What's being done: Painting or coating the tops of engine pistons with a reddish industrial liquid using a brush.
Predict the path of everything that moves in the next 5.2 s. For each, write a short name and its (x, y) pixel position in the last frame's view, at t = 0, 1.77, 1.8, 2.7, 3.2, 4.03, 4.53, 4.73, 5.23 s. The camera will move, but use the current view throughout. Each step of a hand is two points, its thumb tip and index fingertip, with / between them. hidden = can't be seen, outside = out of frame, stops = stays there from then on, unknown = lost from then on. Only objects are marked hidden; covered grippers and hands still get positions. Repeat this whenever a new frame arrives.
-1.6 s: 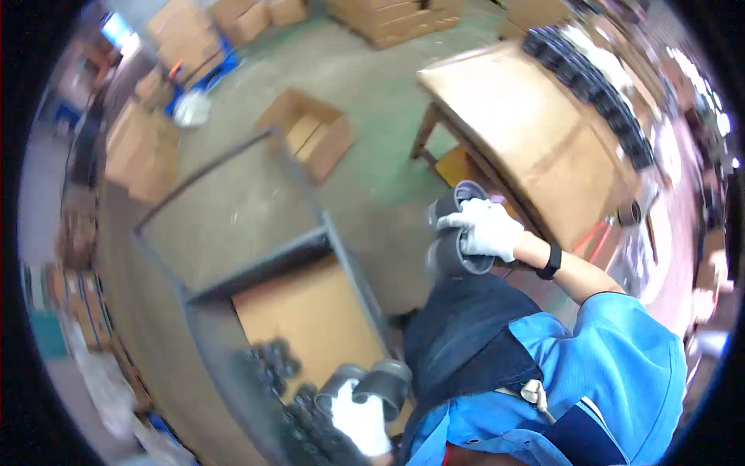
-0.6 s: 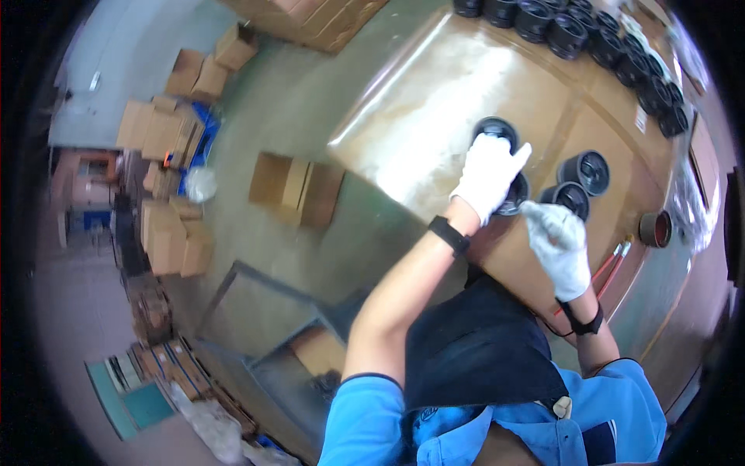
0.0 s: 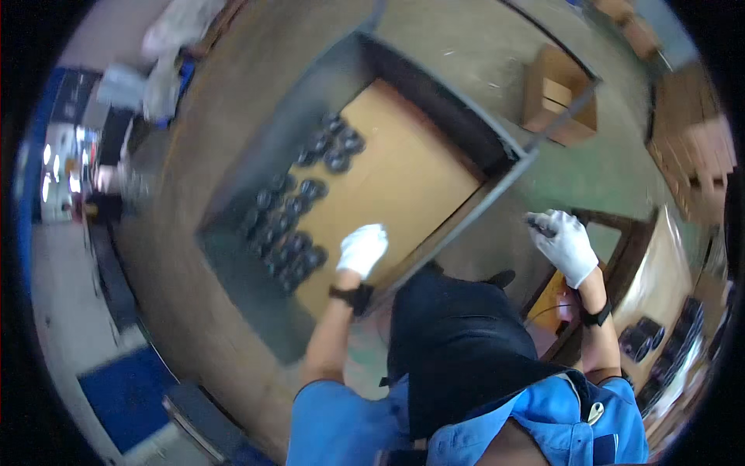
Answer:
dark engine piston: hidden hidden hidden (519, 227) (594, 387) (603, 416) stops
dark engine piston: hidden (358, 144) (358, 143) (483, 264) (581, 383) (598, 406) stops
pair of dark engine pistons: hidden (337, 161) (337, 161) (341, 247) (528, 247) (668, 288) (667, 295) stops
left hand: (385, 234)/(381, 230) (339, 156)/(341, 147) (340, 158)/(342, 148) (348, 255)/(354, 233) (534, 261)/(554, 248) (670, 293)/(676, 304) (490, 236)/(488, 232) (347, 299)/(345, 302) (311, 290)/(311, 283)
right hand: (536, 230)/(533, 221) (346, 130)/(343, 131) (348, 130)/(345, 130) (496, 260)/(489, 235) (578, 386)/(587, 377) (618, 401)/(616, 398) (601, 312)/(597, 304) (556, 290)/(552, 281) (362, 244)/(359, 238)

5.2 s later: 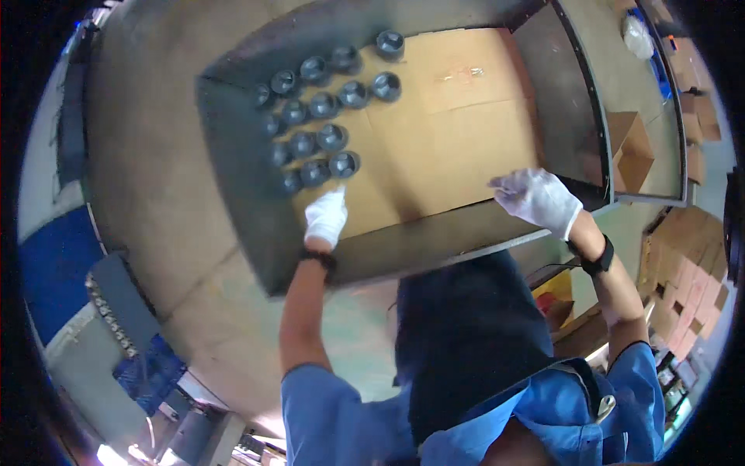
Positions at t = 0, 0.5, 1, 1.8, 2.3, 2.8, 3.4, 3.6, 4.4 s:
pair of dark engine pistons: (338, 151) (335, 152) (337, 149) (337, 148) (341, 151) (395, 183) (506, 257) (568, 287) (648, 337)
dark engine piston: (390, 45) hidden hidden hidden hidden (434, 76) (617, 302) (604, 360) (550, 412)
dark engine piston: (385, 86) (385, 86) (393, 85) (400, 74) (397, 77) (443, 115) (569, 314) (574, 354) (555, 391)
left hand: (340, 201)/(341, 191) (338, 153)/(339, 143) (343, 153)/(345, 143) (339, 156)/(350, 140) (342, 162)/(352, 147) (404, 205)/(411, 180) (485, 254)/(498, 236) (559, 282)/(567, 268) (648, 336)/(647, 339)
right hand: (503, 196)/(497, 186) (396, 80)/(402, 78) (391, 72)/(388, 71) (396, 65)/(386, 56) (395, 65)/(385, 56) (452, 106)/(434, 92) (572, 309)/(581, 292) (575, 355)/(584, 344) (550, 398)/(549, 399)

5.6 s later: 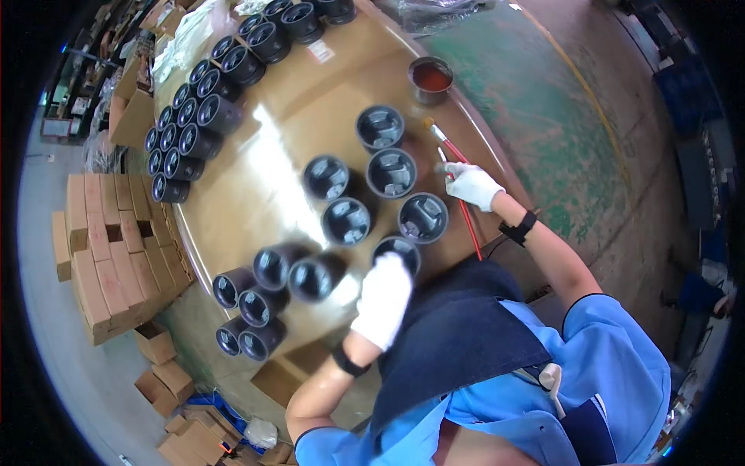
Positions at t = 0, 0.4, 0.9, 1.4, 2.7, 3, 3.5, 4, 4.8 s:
red-handled paintbrush: (464, 210) (543, 142) (497, 83) (486, 94) (475, 109) (478, 110) (506, 88) (502, 96) (456, 53)
dark engine piston: (381, 128) (381, 128) (381, 128) (381, 128) (381, 128) (381, 128) (376, 126) (350, 115) (351, 129)
dark engine piston: (396, 255) (392, 283) (291, 188) (311, 137) (258, 93) (240, 90) (245, 78) stops
left hand: (395, 275)/(394, 268) (401, 294)/(394, 286) (295, 236)/(277, 226) (312, 168)/(309, 159) (269, 99)/(267, 97) (259, 86)/(254, 88) (395, 135)/(382, 144) (357, 123)/(352, 116) (326, 149)/(333, 129)
right hand: (451, 184)/(439, 176) (510, 115)/(501, 131) (456, 67)/(450, 81) (424, 66)/(415, 86) (395, 116)/(402, 127) (414, 100)/(420, 120) (455, 68)/(450, 81) (459, 61)/(446, 76) (398, 50)/(393, 76)

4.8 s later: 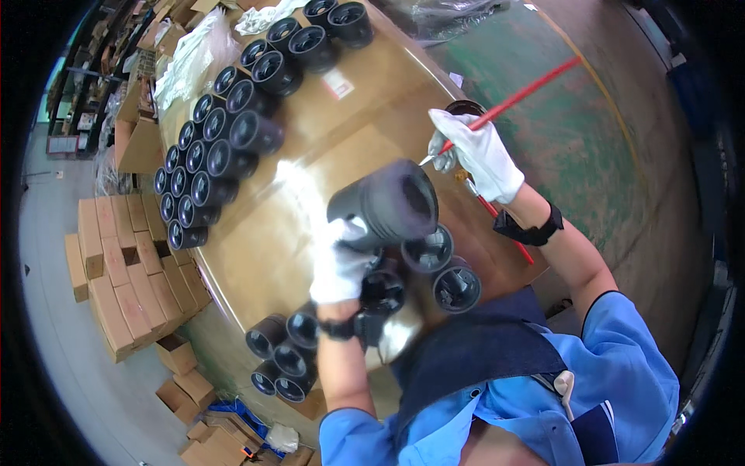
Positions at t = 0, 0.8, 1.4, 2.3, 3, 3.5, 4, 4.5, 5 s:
red-handled paintbrush: (501, 108) (512, 170) (542, 139) (502, 159) (508, 231) (514, 172) (544, 144) (547, 154) (527, 155)
dark engine piston: (356, 247) (356, 247) (365, 237) (375, 187) (378, 182) (312, 77) stops
dark engine piston: (384, 205) (288, 105) (255, 133) stops
dark engine piston: (427, 248) (427, 248) (427, 248) (427, 248) (427, 248) (427, 248) (425, 231) (405, 193) (398, 185)
left hand: (359, 229)/(363, 200) (306, 104)/(299, 106) (377, 233)/(370, 235) (361, 203)/(363, 185) (372, 178)/(372, 170) (326, 80)/(317, 77) (447, 244)/(450, 229) (399, 217)/(399, 205) (374, 208)/(382, 189)
right hand: (438, 112)/(432, 144) (442, 169)/(451, 189) (497, 119)/(487, 133) (446, 130)/(432, 159) (415, 196)/(424, 201) (445, 165)/(454, 182) (499, 119)/(489, 131) (500, 118)/(482, 138) (472, 128)/(459, 159)

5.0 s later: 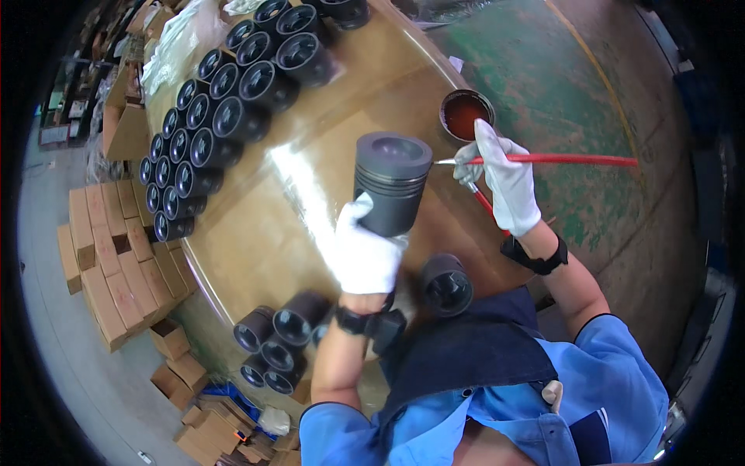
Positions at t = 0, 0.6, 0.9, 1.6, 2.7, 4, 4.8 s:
red-handled paintbrush: (536, 158) (520, 214) (535, 174) (552, 150) (532, 165) (501, 193) (503, 211)
dark engine piston: (389, 296) (389, 296) (389, 296) (383, 265) (398, 180) (201, 254) (182, 258)
dark engine piston: (390, 182) (395, 171) (357, 47) (304, 60) stops
left hand: (363, 206)/(372, 185) (389, 166)/(391, 158) (375, 53)/(368, 52) (411, 273)/(390, 289) (371, 195)/(381, 175) (210, 237)/(211, 239) (151, 219)/(141, 195)
right hand: (476, 124)/(459, 156) (442, 194)/(434, 183) (458, 163)/(455, 170) (508, 117)/(493, 130) (476, 126)/(456, 162) (444, 189)/(450, 213) (432, 206)/(440, 224)

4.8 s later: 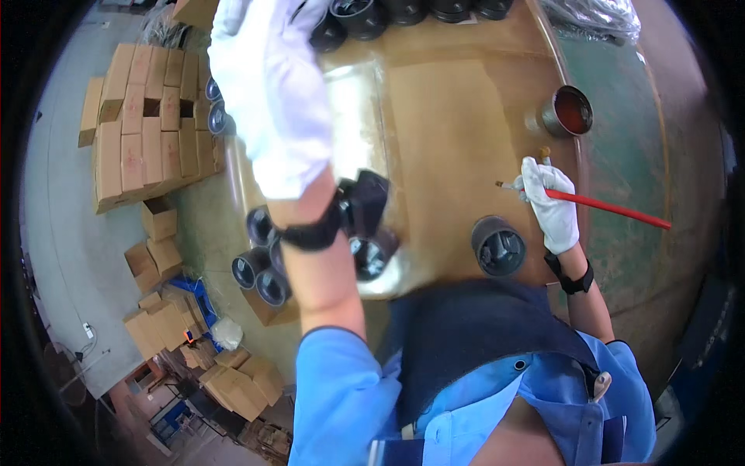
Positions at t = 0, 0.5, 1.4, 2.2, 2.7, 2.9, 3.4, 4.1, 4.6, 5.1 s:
red-handled paintbrush: (584, 200) (637, 173) (592, 196) (580, 211) (564, 163) (571, 160) (591, 166) (628, 166) (585, 174) (592, 121)
dark engine piston: (336, 221) (336, 221) (336, 221) (336, 221) (336, 221) (336, 221) (336, 221) (394, 177) (465, 158) (456, 168)
dark engine piston: (371, 253) (374, 250) (437, 169) (440, 190) (286, 118) (271, 95) (269, 89) stops
left hand: outside (387, 264)/(368, 269) (426, 192)/(424, 176) (424, 198)/(431, 187) (300, 117)/(299, 112) (279, 90)/(275, 90) (323, 186)/(319, 182) (396, 204)/(389, 190) (441, 162)/(459, 156) (427, 178)/(433, 169)
right hand: (529, 166)/(526, 186) (615, 133)/(601, 133) (554, 148)/(526, 170) (482, 175)/(486, 185) (500, 148)/(499, 176) (513, 139)/(511, 166) (557, 131)/(541, 143) (609, 122)/(592, 123) (540, 127)/(523, 152) (544, 99)/(529, 125)

